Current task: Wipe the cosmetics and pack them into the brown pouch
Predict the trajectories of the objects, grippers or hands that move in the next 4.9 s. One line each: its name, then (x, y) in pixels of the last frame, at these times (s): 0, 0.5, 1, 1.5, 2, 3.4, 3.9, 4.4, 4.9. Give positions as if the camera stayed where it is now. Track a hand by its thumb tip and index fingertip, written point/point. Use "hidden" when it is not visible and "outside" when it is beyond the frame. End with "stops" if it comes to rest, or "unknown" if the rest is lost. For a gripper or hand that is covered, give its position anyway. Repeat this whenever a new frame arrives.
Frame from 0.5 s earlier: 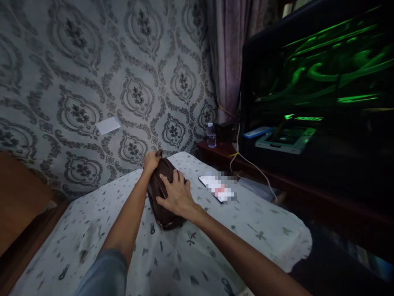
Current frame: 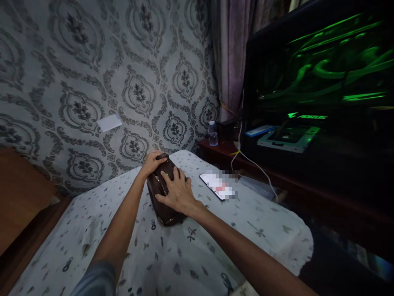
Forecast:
left hand: (165, 158)/(165, 160) (151, 158)/(154, 157) (151, 157)/(153, 156) (154, 162)/(159, 163) (168, 157)/(168, 158) (156, 166)/(156, 166) (152, 163)/(154, 164) (155, 163)/(156, 163) (153, 165)/(152, 168)
right hand: (157, 196)/(162, 172) (156, 196)/(160, 176) (156, 197)/(158, 178) (155, 197)/(158, 177) (165, 196)/(169, 179) (156, 198)/(159, 181) (160, 196)/(166, 175) (162, 194)/(163, 178) (161, 193)/(163, 179)

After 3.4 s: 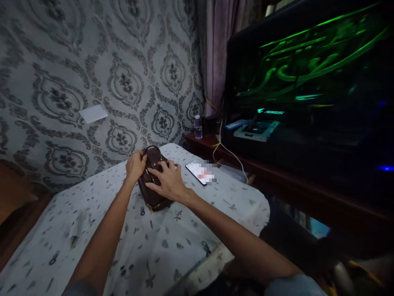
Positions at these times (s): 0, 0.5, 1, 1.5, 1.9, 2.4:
right hand: (146, 184)/(148, 170) (150, 183)/(155, 164) (151, 181)/(152, 167) (150, 181)/(152, 168) (148, 183)/(152, 166) (154, 184)/(150, 169)

